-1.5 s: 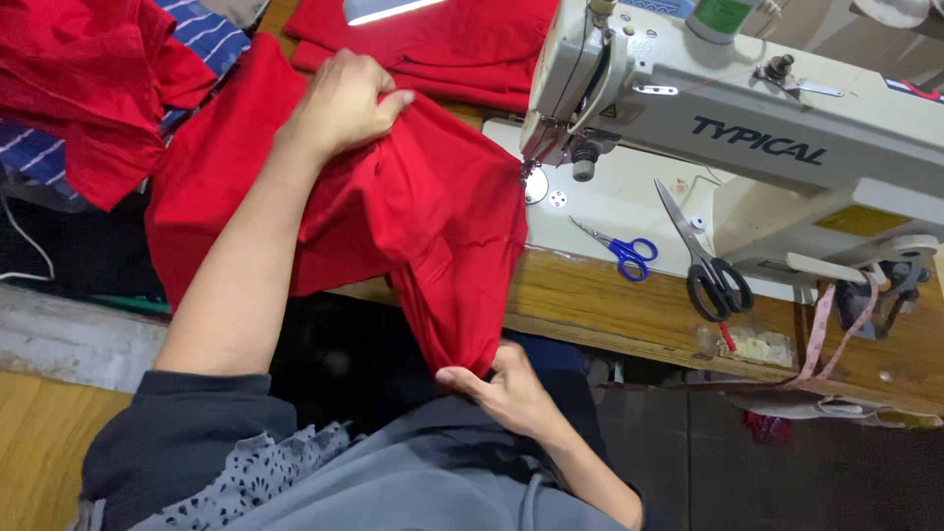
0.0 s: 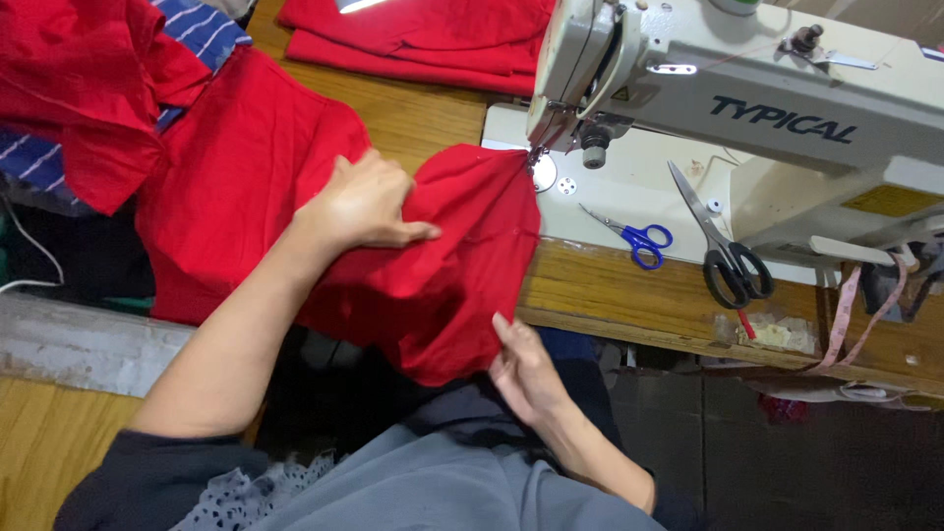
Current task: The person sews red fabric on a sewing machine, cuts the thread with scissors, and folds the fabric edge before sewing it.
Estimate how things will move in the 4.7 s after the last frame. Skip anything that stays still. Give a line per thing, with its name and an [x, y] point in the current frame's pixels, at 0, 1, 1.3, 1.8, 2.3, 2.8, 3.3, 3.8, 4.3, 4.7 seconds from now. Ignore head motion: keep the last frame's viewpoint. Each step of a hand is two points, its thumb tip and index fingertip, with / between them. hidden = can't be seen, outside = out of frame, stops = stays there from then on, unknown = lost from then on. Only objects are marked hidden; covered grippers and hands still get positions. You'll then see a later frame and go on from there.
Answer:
red fabric garment: [347, 229] [338, 213] stops
left hand: [434, 234]/[402, 210] [490, 256]/[503, 251] [488, 256]/[512, 245] [493, 264]/[515, 244] [489, 265]/[514, 240] [489, 266]/[513, 240] [491, 266]/[516, 241] [493, 262]/[509, 247] [504, 229]/[518, 201] [499, 233]/[524, 211]
right hand: [494, 321]/[481, 311] [539, 259]/[537, 253] [536, 277]/[538, 273] [551, 241]/[539, 236] [531, 230]/[531, 236] [540, 239]/[537, 236] [532, 236]/[534, 236] [531, 235]/[532, 236] [531, 240]/[535, 240] [529, 245]/[533, 248]

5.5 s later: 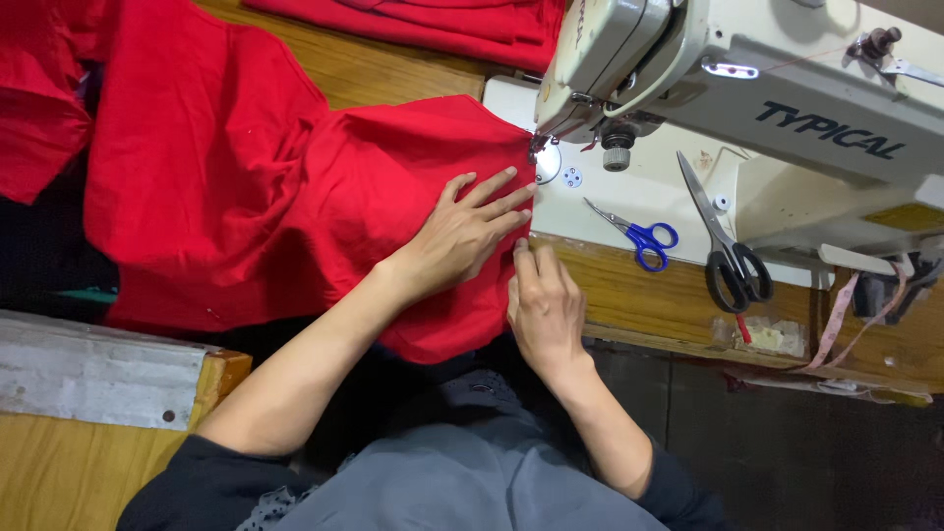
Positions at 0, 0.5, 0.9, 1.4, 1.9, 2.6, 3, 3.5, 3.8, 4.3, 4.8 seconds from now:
red fabric garment: [307, 196] [307, 196] [307, 194] [308, 191] [307, 188] [306, 183] [305, 177] [306, 172] [306, 172] [309, 179] [316, 179]
left hand: [499, 234]/[527, 220] [495, 235]/[526, 219] [495, 230]/[527, 213] [497, 223]/[524, 207] [504, 233]/[513, 228] [490, 241]/[512, 217] [492, 230]/[516, 208] [495, 215]/[513, 200] [512, 232]/[516, 230] [501, 258]/[517, 226] [517, 241]/[530, 213]
right hand: [521, 271]/[517, 242] [520, 269]/[516, 242] [518, 265]/[515, 247] [519, 259]/[514, 239] [521, 252]/[518, 229] [522, 236]/[514, 218] [523, 227]/[516, 208] [527, 220]/[518, 195] [513, 260]/[549, 221] [531, 280]/[552, 247] [538, 275]/[549, 262]

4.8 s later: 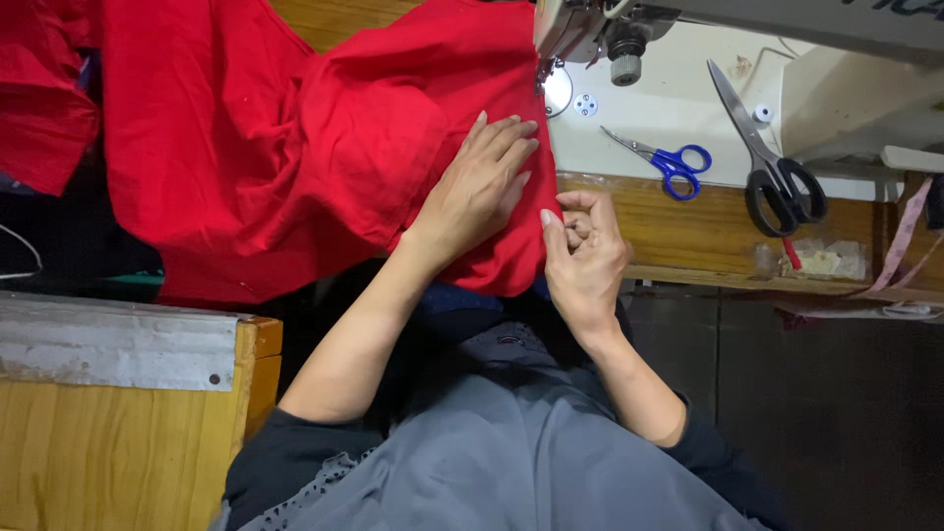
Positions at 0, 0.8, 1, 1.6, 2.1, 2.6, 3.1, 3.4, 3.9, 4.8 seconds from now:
right hand: [552, 213]/[563, 198] [550, 215]/[564, 188] [577, 194]/[572, 189] [554, 197]/[560, 191] [555, 202]/[555, 191] [556, 206]/[546, 193] [549, 225]/[541, 202] [543, 230]/[536, 200] [542, 233]/[536, 200] [540, 218]/[531, 186]

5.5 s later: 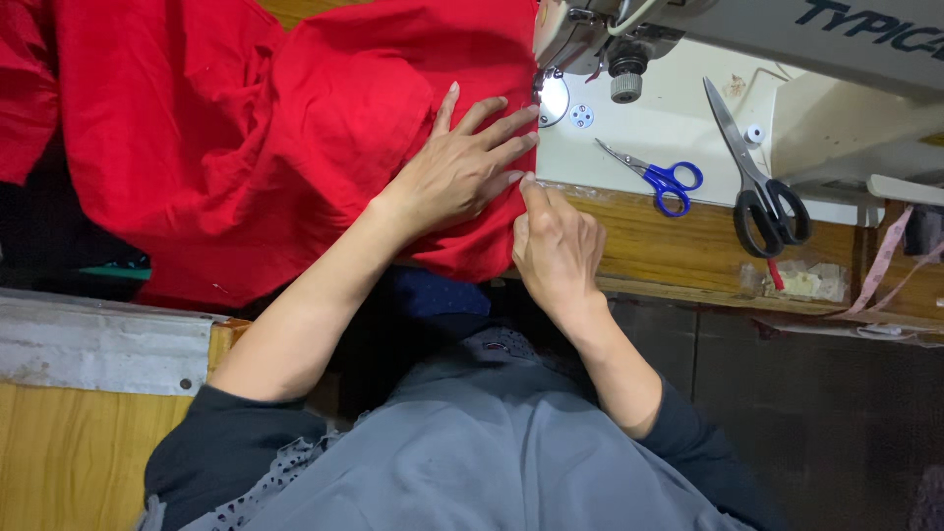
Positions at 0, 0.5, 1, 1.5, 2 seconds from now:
left hand: [521, 174]/[536, 134] [521, 161]/[532, 125] [521, 156]/[534, 121] [519, 146]/[533, 112] [514, 138]/[519, 111]
right hand: [525, 217]/[526, 173] [528, 206]/[528, 163] [528, 202]/[528, 160] [533, 193]/[532, 148] [538, 180]/[530, 136]

